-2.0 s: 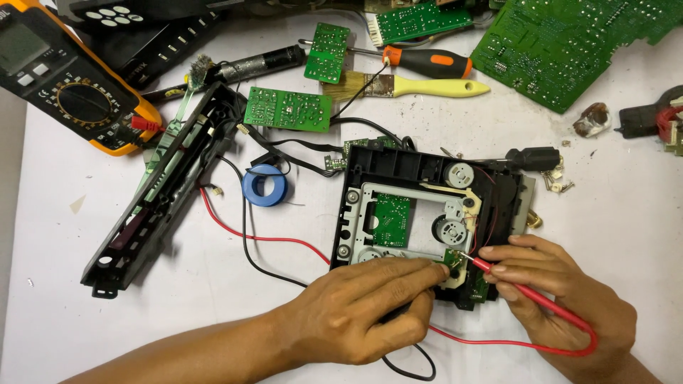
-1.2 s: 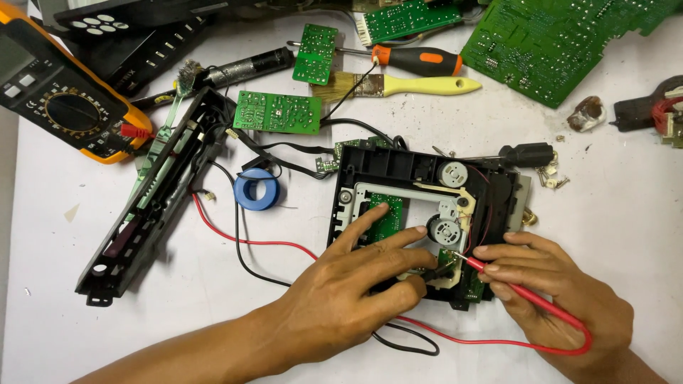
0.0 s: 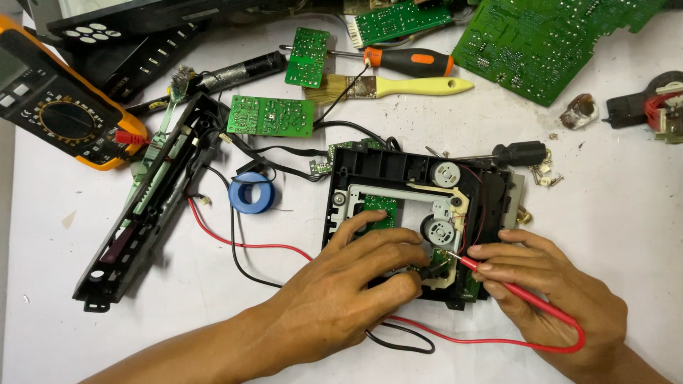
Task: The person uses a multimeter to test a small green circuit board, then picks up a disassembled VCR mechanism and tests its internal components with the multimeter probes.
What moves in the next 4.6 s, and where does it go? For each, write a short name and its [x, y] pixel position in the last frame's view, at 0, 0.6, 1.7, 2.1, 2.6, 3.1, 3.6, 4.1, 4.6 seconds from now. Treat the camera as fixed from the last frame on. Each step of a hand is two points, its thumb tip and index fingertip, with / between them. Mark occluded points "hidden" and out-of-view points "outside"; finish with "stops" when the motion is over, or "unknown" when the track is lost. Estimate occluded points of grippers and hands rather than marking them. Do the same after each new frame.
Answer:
red multimeter probe: [504, 283] [504, 282] [505, 283] [505, 283] [506, 284] [566, 268] [544, 270] [525, 262] [512, 270]
black multimeter probe: [406, 274] [404, 273] [405, 273] [405, 272] [405, 270] [311, 194] [295, 199] [286, 192] [268, 204]
left hand: [402, 273]/[408, 287] [404, 277]/[411, 284] [393, 270]/[411, 283] [397, 271]/[417, 282] [402, 275]/[419, 280] [309, 208]/[289, 196] [300, 198]/[297, 193] [328, 201]/[314, 184] [333, 219]/[280, 206]
right hand: [490, 282]/[484, 274] [492, 282]/[479, 271] [493, 282]/[480, 272] [491, 284]/[475, 274] [491, 286]/[474, 275] [578, 291]/[547, 259] [530, 282]/[505, 264] [474, 314]/[489, 234] [468, 308]/[483, 246]

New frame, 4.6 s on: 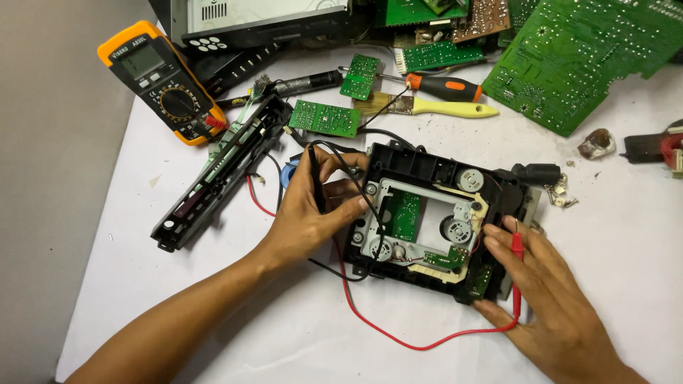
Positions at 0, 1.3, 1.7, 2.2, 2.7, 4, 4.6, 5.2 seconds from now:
red multimeter probe: [516, 267] [522, 266] [526, 265] [536, 260] [551, 249] [605, 313] [603, 310] [600, 305]
black multimeter probe: [316, 179] [322, 208] [323, 207] [326, 200] [329, 201] [318, 182] stops
left hand: [365, 199]/[324, 183] [374, 231]/[349, 189] [372, 231]/[349, 192] [375, 223]/[347, 192] [373, 219]/[345, 202] [360, 208]/[334, 188] stops
right hand: [474, 302]/[491, 240] [479, 300]/[494, 246] [478, 300]/[498, 242] [484, 301]/[515, 236] [496, 292]/[534, 224] [511, 327]/[589, 279] [510, 324]/[583, 277] [511, 322]/[582, 275]

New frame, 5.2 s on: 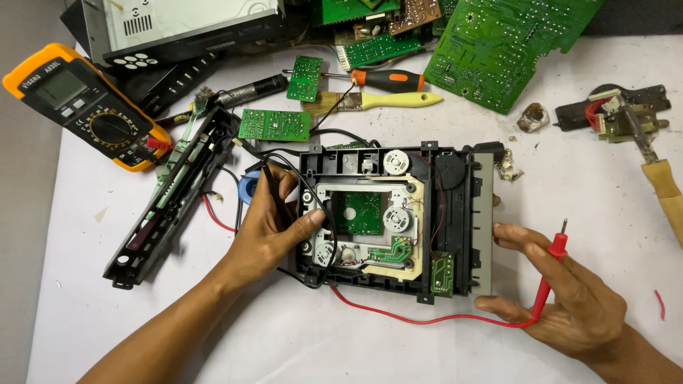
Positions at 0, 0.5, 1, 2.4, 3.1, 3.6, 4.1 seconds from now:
red multimeter probe: [549, 270] [547, 268] [485, 257] [502, 97] [505, 267] [475, 277] [469, 284]
black multimeter probe: [273, 192] [273, 192] [244, 207] [240, 195] [237, 187] [250, 200] hidden
black disc drive mechanism: [393, 221] [393, 220] [353, 241] [348, 192] [349, 197] [354, 203] [354, 203]
green circuit board with white round sticker: [362, 213] [362, 213] [362, 213] [438, 128] [431, 131] stops
left hand: [320, 211]/[289, 196] [319, 211]/[289, 197] [291, 232]/[281, 200] [286, 199]/[273, 193] [280, 192]/[266, 175] [262, 217]/[238, 227] [51, 316]/[88, 275]
right hand: [477, 299]/[529, 245] [477, 298]/[526, 243] [455, 323]/[467, 240] [433, 163]/[462, 91] [467, 326]/[473, 308] [488, 337]/[459, 302] [668, 208]/outside

